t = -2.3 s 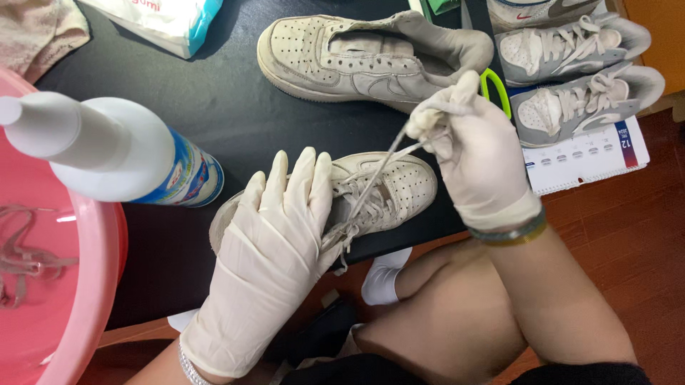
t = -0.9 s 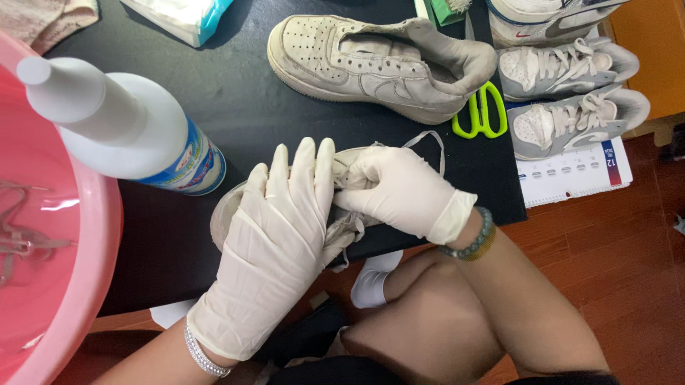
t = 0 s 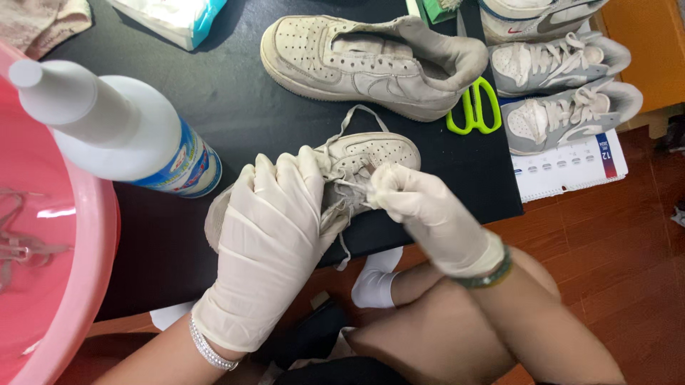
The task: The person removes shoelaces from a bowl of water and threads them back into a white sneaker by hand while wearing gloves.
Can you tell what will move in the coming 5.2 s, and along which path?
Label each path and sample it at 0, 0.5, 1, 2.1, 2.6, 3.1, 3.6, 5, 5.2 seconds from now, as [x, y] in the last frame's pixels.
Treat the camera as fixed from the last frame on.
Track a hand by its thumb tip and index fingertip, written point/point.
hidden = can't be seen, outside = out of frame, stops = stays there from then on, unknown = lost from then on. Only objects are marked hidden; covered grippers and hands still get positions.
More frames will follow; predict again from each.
dirty white shoelace: [349, 185] [348, 187] [351, 184] [347, 180] [351, 191] [374, 203] [407, 192] [405, 212] [362, 194]
left hand: [340, 215]/[299, 147] [342, 201]/[298, 149] [346, 194]/[297, 145] [345, 205]/[294, 137] [342, 214]/[300, 128] [342, 209]/[300, 123] [339, 217]/[303, 129] [349, 220]/[305, 127] [336, 226]/[312, 130]
right hand: [379, 196]/[390, 212] [390, 200]/[392, 217] [372, 205]/[385, 204] [349, 191]/[377, 172] [365, 226]/[378, 217] [432, 247]/[451, 291] [503, 220]/[577, 192] [555, 138]/[567, 99] [543, 142]/[566, 87]

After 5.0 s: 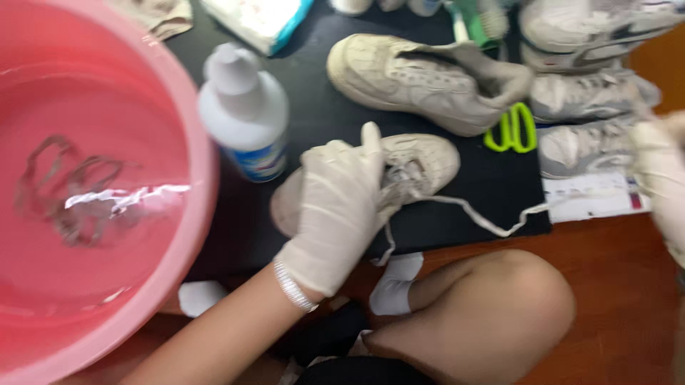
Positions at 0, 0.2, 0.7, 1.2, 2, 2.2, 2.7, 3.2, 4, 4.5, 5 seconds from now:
white sneaker: [366, 185] [369, 183] [369, 181] [375, 179] [371, 175] [373, 173] [377, 171] [372, 165] [366, 169] [357, 171] [360, 173]
dirty white shoelace: [449, 201] [413, 181] [395, 196] [416, 168] [412, 179] [420, 178] [423, 143] [423, 132] [459, 155] [396, 163] [402, 161]
left hand: [398, 205]/[370, 120] [386, 211]/[376, 123] [376, 208]/[370, 138] [362, 186]/[380, 137] [370, 194]/[370, 135] [369, 203]/[377, 133] [382, 186]/[393, 129] [364, 189]/[383, 124] [371, 195]/[378, 122] [364, 189]/[374, 121] [360, 195]/[366, 122]
right hand: [594, 139]/[606, 104] [583, 140]/[606, 90] [400, 182]/[396, 177] [427, 114]/[426, 128] [460, 154]/[448, 153] [456, 184]/[471, 168] [516, 52]/[497, 78] [530, 45]/[506, 41] [620, 108]/[614, 105] [379, 168]/[409, 176] [395, 162]/[407, 170]

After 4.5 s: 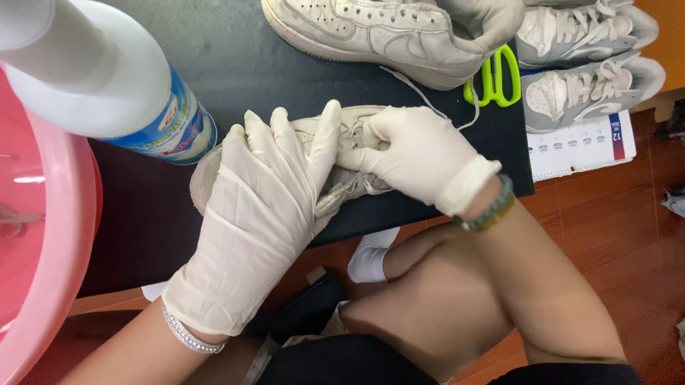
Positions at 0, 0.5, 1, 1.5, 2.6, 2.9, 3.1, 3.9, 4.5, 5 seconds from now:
white sneaker: [308, 165] [312, 167] [308, 168] [309, 169] [311, 182] [298, 177] [300, 178] [304, 170] [302, 164] [300, 170]
dirty white shoelace: [361, 150] [367, 150] [363, 164] [366, 184] [375, 237] [391, 203] [387, 187] [398, 228] [415, 190] [362, 182]
left hand: [320, 184]/[327, 98] [315, 193]/[316, 100] [315, 197]/[310, 107] [319, 202]/[307, 116] [315, 212]/[309, 146] [306, 195]/[341, 105] [322, 199]/[340, 120] [308, 196]/[334, 95] [324, 183]/[344, 102] [329, 184]/[360, 122]
right hand: [339, 158]/[377, 167] [358, 153]/[373, 163] [389, 177]/[390, 197] [402, 212]/[420, 231] [440, 369]/[453, 355] [500, 180]/[453, 222] [435, 179]/[415, 204] [454, 373]/[431, 362] [523, 263]/[492, 227] [362, 173]/[359, 153]

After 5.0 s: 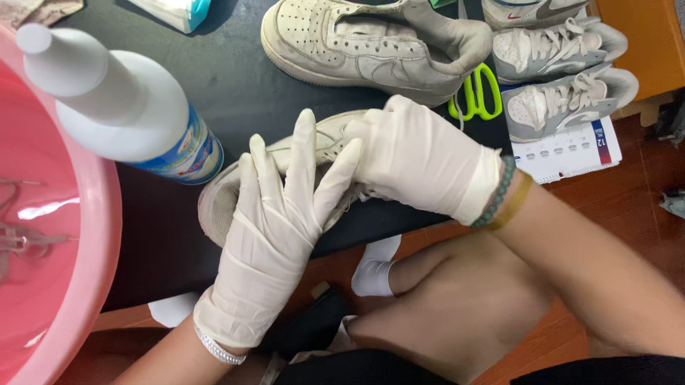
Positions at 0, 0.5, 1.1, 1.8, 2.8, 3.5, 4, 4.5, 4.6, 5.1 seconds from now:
white sneaker: [305, 176] [297, 179] [302, 182] [312, 180] [302, 181] [302, 173] [296, 186] [302, 189] [304, 192] [303, 200]
dirty white shoelace: [359, 187] [369, 196] [368, 165] [388, 173] [362, 186] [367, 165] [352, 173] [386, 138] [383, 141] [363, 158]
left hand: [330, 189]/[352, 133] [341, 194]/[347, 128] [310, 205]/[328, 160] [309, 200]/[333, 163] [304, 195]/[312, 161] [300, 197]/[322, 153] [340, 208]/[336, 191] [335, 226]/[343, 203] [330, 236]/[343, 208] [322, 240]/[347, 217]
right hand: [358, 177]/[353, 160] [350, 133]/[352, 131] [380, 63]/[366, 65] [446, 151]/[420, 60] [371, 198]/[362, 168] [406, 102]/[430, 107] [325, 98]/[329, 100] [469, 58]/[482, 32] [488, 92]/[507, 43] [340, 210]/[363, 200]

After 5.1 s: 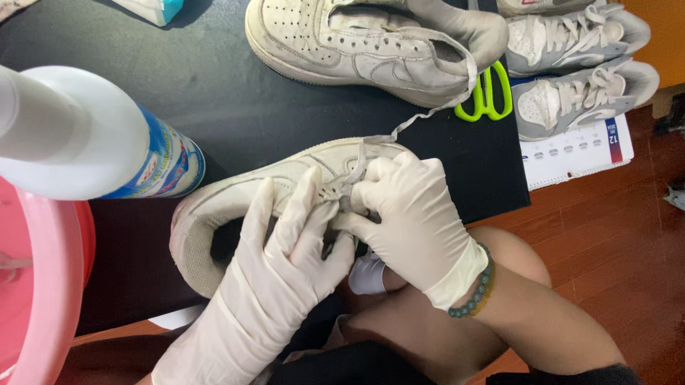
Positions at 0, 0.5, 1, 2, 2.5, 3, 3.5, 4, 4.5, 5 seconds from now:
white sneaker: [294, 212] [291, 212] [287, 209] [293, 213] [293, 205] [295, 204] [289, 201] stops
dirty white shoelace: [363, 163] [353, 167] [350, 187] [350, 203] [344, 189] [363, 211] [364, 233] [362, 245] [374, 221] [335, 184]
left hand: [315, 256]/[343, 233] [316, 250]/[340, 229] [313, 243]/[339, 218] [311, 249]/[335, 211] [316, 231]/[329, 199] [319, 224]/[330, 190] [321, 227]/[319, 195] [315, 227]/[320, 194] [310, 223]/[317, 183] [306, 226]/[308, 197]
right hand: [335, 222]/[362, 211] [350, 223]/[362, 218] [363, 212]/[370, 216] [366, 223]/[370, 236] [366, 227]/[366, 244] [407, 254]/[396, 279] [396, 355]/[391, 347] outside [444, 381]/[406, 338] [336, 232]/[371, 212]

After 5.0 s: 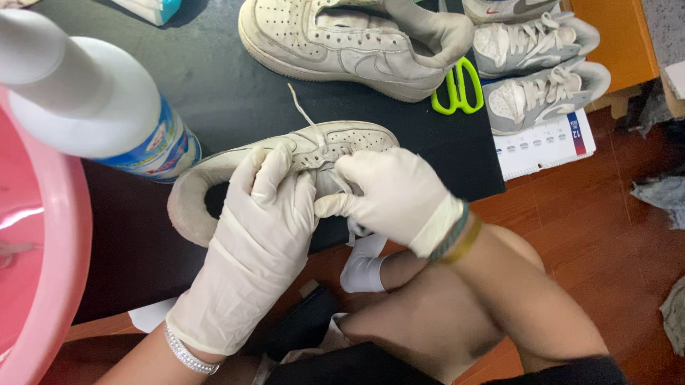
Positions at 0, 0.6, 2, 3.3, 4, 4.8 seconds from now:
white sneaker: [284, 180] [284, 178] [290, 161] [289, 172] [292, 161] [295, 165]
dirty white shoelace: [330, 166] [360, 222] [355, 189] [355, 172] [372, 152] [403, 139]
left hand: [304, 202]/[305, 174] [303, 206]/[303, 183] [327, 186]/[326, 145] [340, 203]/[334, 191] [344, 201]/[336, 188] [344, 189]/[338, 168]
right hand: [331, 211]/[363, 193] [400, 318]/[437, 317] [409, 236]/[398, 216] [368, 150]/[370, 162] [397, 105]/[393, 89] [490, 38]/[460, 56]

